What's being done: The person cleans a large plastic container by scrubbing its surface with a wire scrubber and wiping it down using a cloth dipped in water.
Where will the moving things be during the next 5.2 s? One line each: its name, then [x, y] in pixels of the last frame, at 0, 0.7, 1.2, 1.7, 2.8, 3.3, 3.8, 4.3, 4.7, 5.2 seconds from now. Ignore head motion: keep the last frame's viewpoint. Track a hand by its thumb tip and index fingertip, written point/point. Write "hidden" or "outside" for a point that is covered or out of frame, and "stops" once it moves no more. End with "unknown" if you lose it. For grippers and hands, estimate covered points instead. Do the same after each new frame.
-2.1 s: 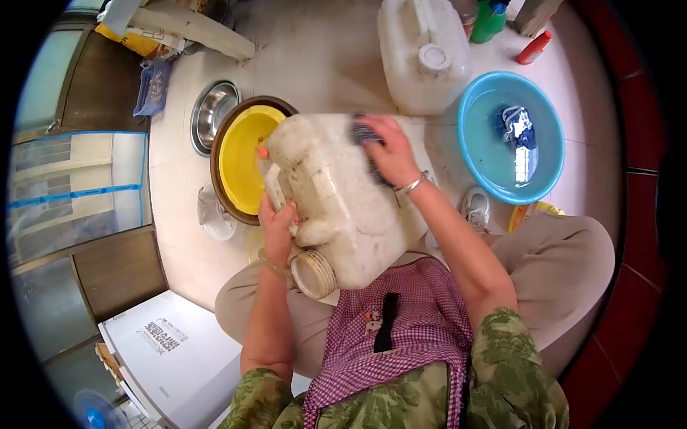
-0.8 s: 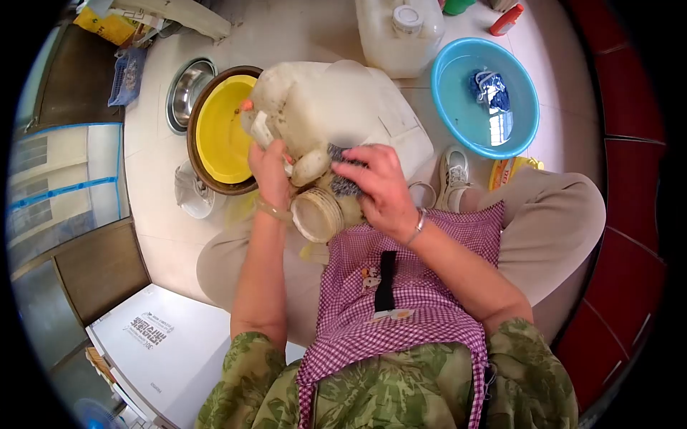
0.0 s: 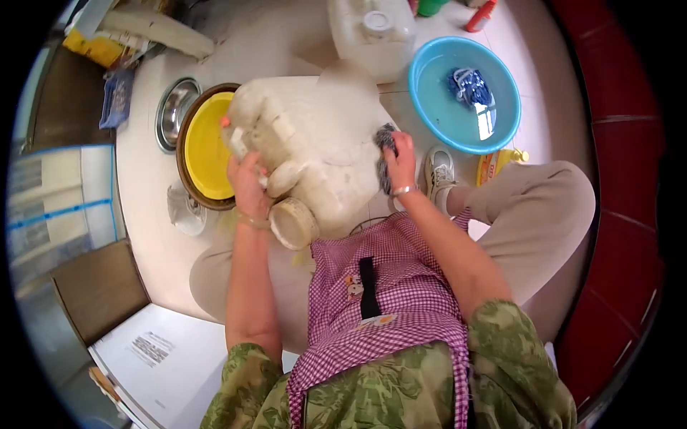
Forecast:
large stained plastic jerrycan with orange vent cap: [309, 153] [312, 141] [339, 129] [356, 120] [324, 138] [305, 128] [295, 105] [292, 94] [306, 94] [353, 84]
gray wire scrubber: [385, 152] [359, 113] [406, 142] [457, 105] [373, 112] [395, 152] [346, 132] [339, 104] [371, 87] [552, 55]
left hand: [257, 150]/[254, 144] [251, 153]/[248, 147] [276, 142]/[284, 114] [317, 103]/[316, 86] [260, 162]/[254, 157] [242, 133]/[242, 129] [247, 116]/[244, 115] [262, 103]/[259, 100] [273, 103]/[266, 104] [65, 145]/[65, 130]
right hand: [388, 149]/[388, 134] [360, 105]/[357, 90] [407, 128]/[414, 125] [468, 91]/[471, 88] [374, 103]/[371, 89] [397, 138]/[401, 134] [349, 125]/[350, 112] [343, 97]/[344, 82] [362, 71]/[361, 63] [559, 39]/[547, 26]

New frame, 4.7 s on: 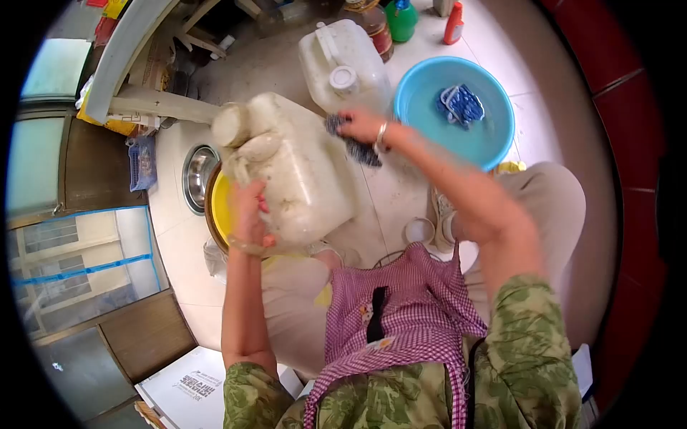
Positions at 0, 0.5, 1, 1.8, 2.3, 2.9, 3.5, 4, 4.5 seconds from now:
large stained plastic jerrycan with orange vent cap: [290, 166] [279, 193] [484, 52] [487, 61] [487, 65] [472, 60] [484, 65] [486, 59] [461, 67]
gray wire scrubber: [352, 139] [503, 52] [559, 114] [522, 195] stops
blue cloth: [460, 106] [460, 106] [460, 106] [460, 106] [460, 106] [460, 106] [460, 106] [460, 106] [471, 135]
yellow detergent bottle: [509, 168] [509, 168] [509, 168] [508, 196] [536, 239] [560, 251] stops
blue plastic basin: [454, 115] [454, 115] [454, 115] [454, 115] [454, 115] [454, 115] [462, 130] [469, 149] [469, 149]
left hand: [264, 180]/[259, 182] [128, 268]/[124, 260] outside [448, 34]/[439, 30] [447, 41]/[440, 33] [441, 41]/[433, 36] [443, 40]/[435, 34] [440, 31]/[431, 27] [409, 32]/[399, 31]
right hand: [336, 131]/[336, 122] [505, 34]/[491, 24] [575, 107]/[561, 97] [509, 210]/[514, 210] [536, 248]/[537, 251] [502, 182]/[509, 180] [485, 164]/[486, 168] [507, 190]/[515, 186] [466, 133]/[466, 121]

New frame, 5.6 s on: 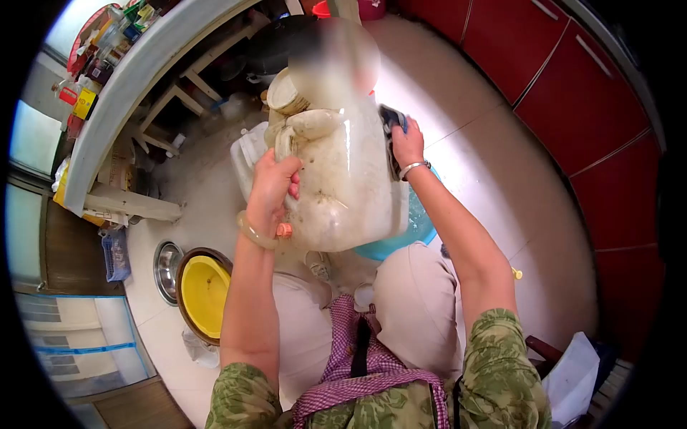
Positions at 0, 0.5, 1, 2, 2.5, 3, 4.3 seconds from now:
large stained plastic jerrycan with orange vent cap: [341, 172] [319, 183] [323, 193] [338, 178] [337, 183] [338, 174] [340, 172]
blue cloth: [392, 129] [312, 187] [343, 126] [413, 211] [406, 155] [412, 192] [293, 144]
left hand: [299, 161]/[296, 156] [304, 160]/[301, 161] [320, 185]/[315, 181] [281, 182]/[278, 181] [285, 188]/[281, 185] [287, 180]/[284, 183] [376, 168]/[367, 169]
right hand: [390, 124]/[394, 117] [350, 193]/[327, 157] [347, 136]/[344, 107] [417, 204]/[418, 202] [380, 162]/[385, 148] [401, 215]/[405, 205] [339, 128]/[328, 114]

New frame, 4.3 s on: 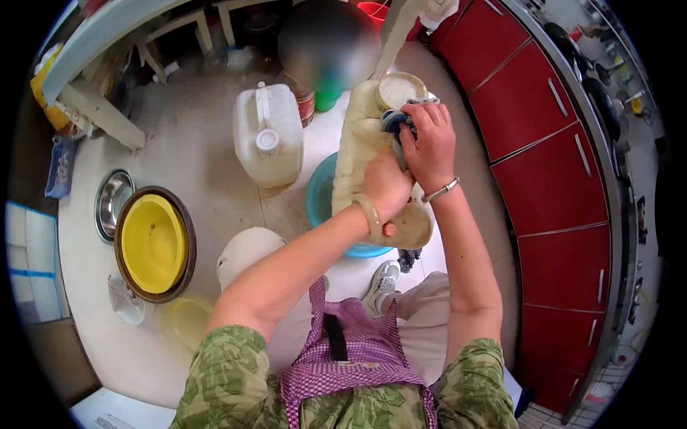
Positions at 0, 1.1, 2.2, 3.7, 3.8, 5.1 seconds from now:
large stained plastic jerrycan with orange vent cap: [378, 161] [380, 173] [383, 171] [376, 185] [372, 183] [369, 174]
blue cloth: [399, 123] [439, 162] [406, 197] [413, 143] [411, 142] [393, 218]
left hand: [414, 171]/[401, 168] [419, 179]/[420, 177] [408, 157]/[402, 160] [392, 190]/[378, 185] [391, 188]/[377, 184] [368, 168]/[355, 164]
right hand: [407, 126]/[407, 112] [454, 160]/[460, 146] [413, 194]/[411, 175] [421, 128]/[420, 107] [425, 129]/[423, 107] [399, 210]/[405, 208]

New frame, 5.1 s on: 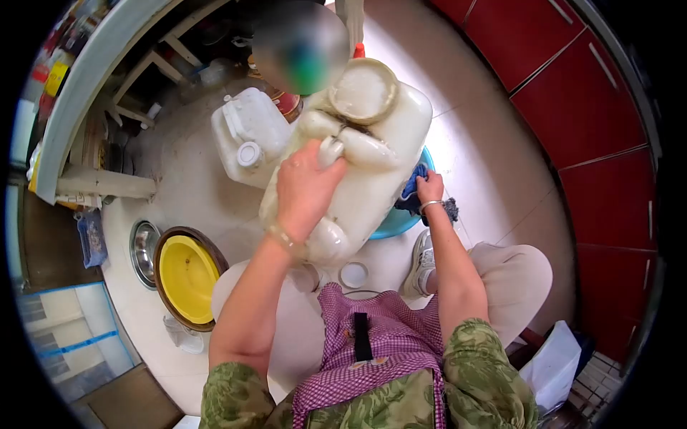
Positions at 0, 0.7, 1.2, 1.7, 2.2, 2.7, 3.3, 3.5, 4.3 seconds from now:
large stained plastic jerrycan with orange vent cap: [346, 166] [337, 153] [336, 172] [344, 180] [348, 182] [342, 183] [330, 186] [336, 182] [352, 188]
blue cloth: [414, 188] [427, 173] [449, 145] [384, 97] [374, 87] [422, 76] [435, 126] [427, 129] [443, 150]
left hand: [341, 161]/[327, 160] [327, 161]/[316, 162] [357, 170]/[337, 167] [375, 168]/[358, 166] [379, 173]/[362, 165] [362, 175]/[360, 169] [331, 167]/[322, 163] [325, 187]/[314, 188] [318, 129]/[324, 137]
right hand: [417, 177]/[424, 173] [406, 187]/[411, 182] [458, 141]/[466, 120] [395, 120]/[396, 101] [389, 99]/[383, 77] [413, 58]/[422, 47] [426, 108]/[425, 98] [421, 110]/[420, 106] [443, 149]/[442, 128]

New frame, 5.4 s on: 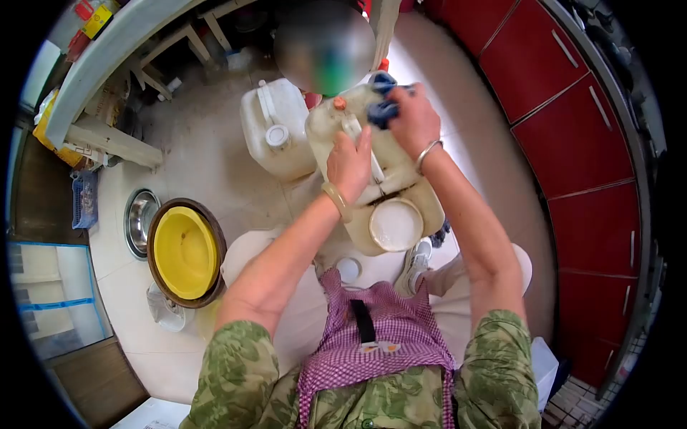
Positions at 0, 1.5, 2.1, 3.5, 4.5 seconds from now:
large stained plastic jerrycan with orange vent cap: [376, 172] [384, 152] [375, 151] [366, 163] [382, 164]
blue cloth: [386, 102] [410, 181] [418, 180] [422, 172] [405, 107]
left hand: [369, 130]/[352, 143] [344, 129]/[338, 122] [340, 125]/[334, 120] [333, 119]/[329, 122] [375, 103]/[360, 121]
right hand: [392, 114]/[391, 100] [411, 178]/[418, 171] [425, 175]/[427, 171] [418, 179]/[425, 171] [397, 125]/[391, 109]

